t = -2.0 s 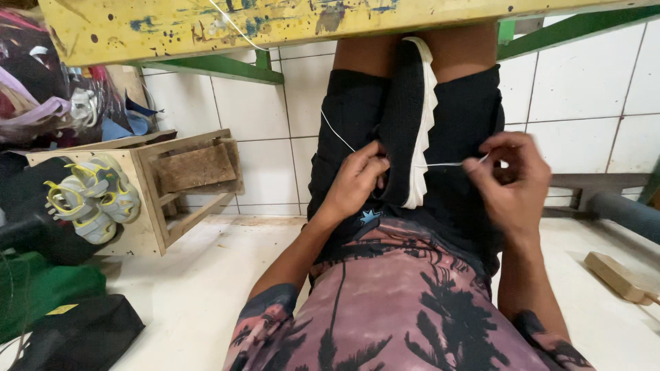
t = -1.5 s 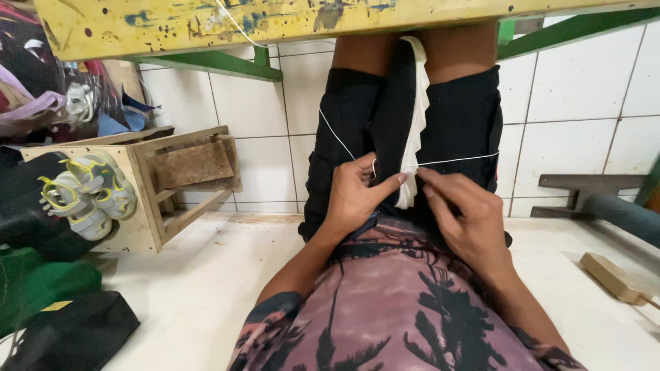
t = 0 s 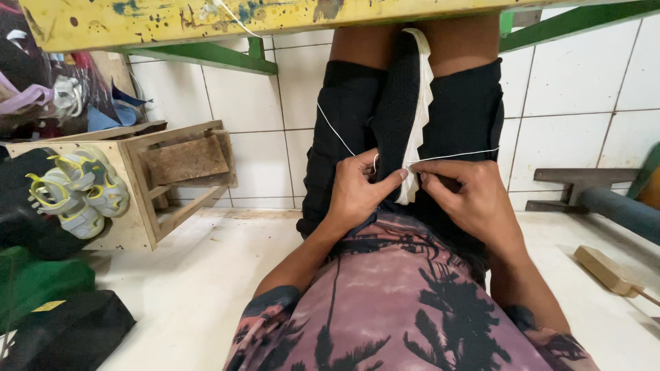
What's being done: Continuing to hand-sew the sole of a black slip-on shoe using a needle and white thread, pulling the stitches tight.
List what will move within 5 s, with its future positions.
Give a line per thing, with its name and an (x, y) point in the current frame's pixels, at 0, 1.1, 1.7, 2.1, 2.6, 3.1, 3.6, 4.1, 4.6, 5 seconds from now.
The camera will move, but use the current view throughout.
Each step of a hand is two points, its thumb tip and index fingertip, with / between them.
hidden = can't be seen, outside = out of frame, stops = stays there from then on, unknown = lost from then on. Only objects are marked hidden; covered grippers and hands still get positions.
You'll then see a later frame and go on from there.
white thread with needle: (425, 160) (409, 164) (391, 171) (375, 170) (440, 157) (440, 158) (438, 168) (440, 166) (432, 166) (431, 165)
left hand: (401, 174)/(398, 168) (404, 175)/(397, 176) (380, 171)/(382, 168) (394, 164)/(399, 160) (386, 173)/(393, 176) (412, 169)/(399, 167) (400, 162)/(391, 177) (387, 172)/(395, 177) (374, 167)/(379, 175) (371, 169)/(356, 178)
right hand: (425, 177)/(410, 169) (414, 173)/(415, 173) (428, 172)/(425, 168) (432, 172)/(428, 172) (422, 174)/(416, 167) (424, 173)/(418, 165) (465, 177)/(461, 180) (471, 163)/(465, 165) (445, 192)/(435, 167) (436, 198)/(436, 178)

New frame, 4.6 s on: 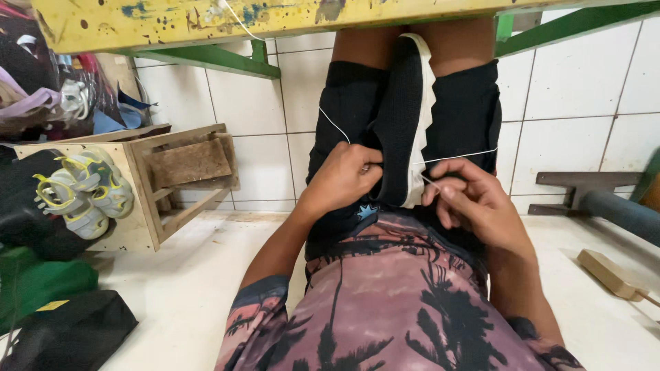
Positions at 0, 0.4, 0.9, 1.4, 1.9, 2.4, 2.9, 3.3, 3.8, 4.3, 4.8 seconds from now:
white thread with needle: (433, 165) (432, 164) (438, 156) (436, 158) (366, 157) (422, 167) (421, 171) (418, 170) (441, 175) (423, 170) (419, 168)
left hand: (375, 167)/(380, 175) (373, 168)/(358, 176) (373, 169)/(362, 178) (372, 168)/(362, 179) (326, 156)/(327, 164) (383, 168)/(388, 154) (397, 169)/(391, 171) (397, 169)/(395, 168) (410, 180)/(390, 172) (402, 180)/(399, 172) (402, 181)/(400, 172)
right hand: (446, 190)/(436, 166) (437, 197)/(437, 177) (481, 179)/(477, 141) (631, 160)/(624, 148) (407, 187)/(438, 188) (408, 197)/(409, 166) (405, 198)/(421, 177) (404, 198)/(419, 177) (495, 150)/(518, 154) (419, 184)/(411, 176) (421, 181)/(410, 174)

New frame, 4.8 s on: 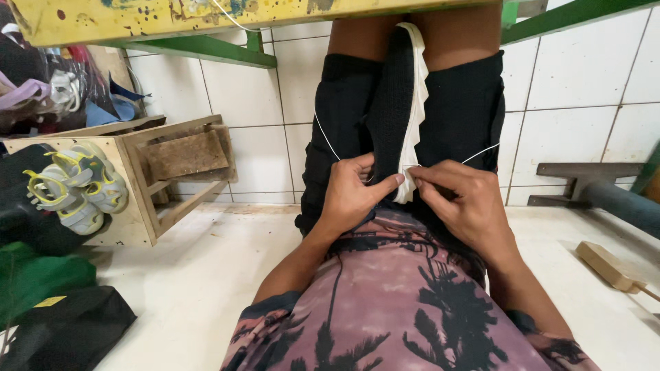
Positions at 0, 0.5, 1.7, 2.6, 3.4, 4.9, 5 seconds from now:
white thread with needle: (417, 167) (417, 166) (379, 184) (385, 163) (452, 163) (428, 151) (427, 149)
left hand: (399, 180)/(397, 170) (400, 178)/(399, 170) (369, 177)/(372, 179) (381, 158)/(384, 157) (405, 171)/(396, 174) (412, 156)/(385, 170) (408, 153)/(387, 170)
right hand: (419, 181)/(407, 174) (422, 181)/(410, 173) (427, 176)/(427, 172) (434, 175)/(433, 176) (426, 177)/(415, 175) (432, 162)/(429, 153) (427, 160)/(425, 149)

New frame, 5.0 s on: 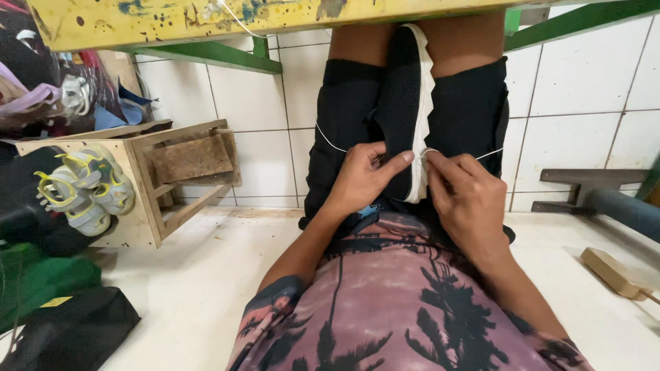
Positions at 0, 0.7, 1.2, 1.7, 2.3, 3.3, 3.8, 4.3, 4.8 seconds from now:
white thread with needle: (429, 153) (461, 165) (422, 173) (371, 156) (431, 167) (421, 172) (430, 158) stops
left hand: (411, 156)/(391, 173) (379, 176)/(382, 177) (370, 163)/(373, 170) (324, 129)/(341, 138) (392, 173)/(396, 165) (393, 169)/(396, 167) (316, 137)/(289, 111) (399, 182)/(392, 166) (405, 178)/(396, 170)
right hand: (430, 163)/(427, 152) (619, 173)/(630, 174) (402, 191)/(434, 177) (409, 189)/(431, 201) (405, 194)/(428, 169) (408, 201)/(424, 177) (508, 142)/(525, 139) (420, 182)/(413, 173) (419, 179)/(409, 173)

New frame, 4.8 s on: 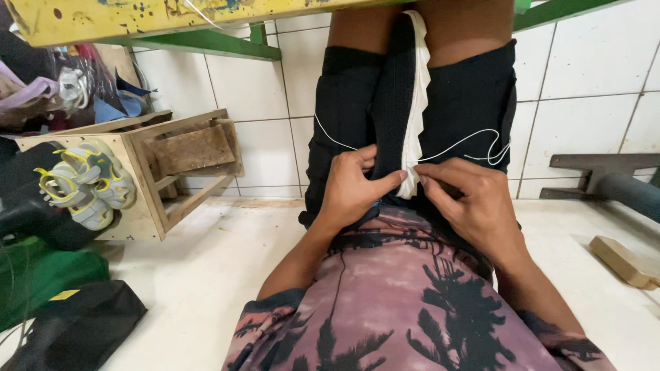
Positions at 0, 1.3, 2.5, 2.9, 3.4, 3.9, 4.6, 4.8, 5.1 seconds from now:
white thread with needle: (437, 156) (440, 154) (425, 157) (396, 160) (457, 143) (451, 149) (456, 167) (458, 166) (455, 161)
left hand: (407, 175)/(397, 166) (402, 176)/(401, 165) (385, 165)/(388, 166) (377, 152)/(379, 157) (397, 174)/(403, 173) (421, 170)/(409, 167) (397, 170)/(399, 173) (393, 171)/(386, 176) (388, 176)/(378, 178)
right hand: (421, 177)/(410, 170) (423, 178)/(412, 171) (432, 172)/(431, 168) (438, 169)/(446, 169) (433, 173)/(441, 170) (436, 168)/(450, 166) (490, 173)/(487, 177) (486, 172)/(482, 174) (483, 166)/(475, 170)

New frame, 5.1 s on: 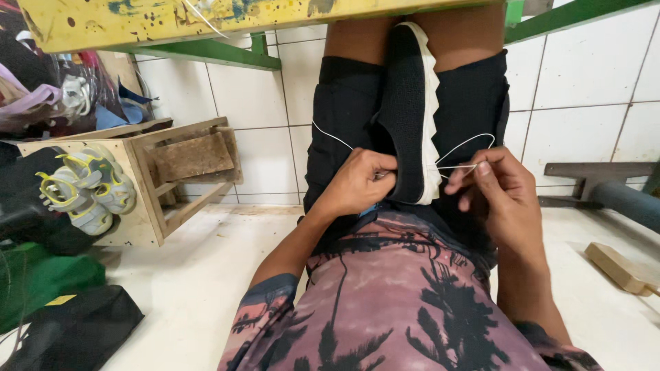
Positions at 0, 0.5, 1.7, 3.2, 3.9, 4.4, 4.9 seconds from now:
white thread with needle: (450, 163) (449, 149) (463, 169) (433, 168) (424, 178) (441, 174) (430, 176)
left hand: (386, 178)/(376, 180) (394, 166)/(394, 176) (398, 159)/(399, 173) (403, 176)/(401, 171) (404, 175)/(395, 173) (401, 181)/(380, 175) (412, 185)/(402, 175)
right hand: (477, 168)/(469, 172) (440, 170)/(431, 156) (599, 176)/(615, 180) (412, 201)/(425, 165) (406, 204)/(428, 184) (493, 161)/(496, 136) (425, 191)/(417, 182)

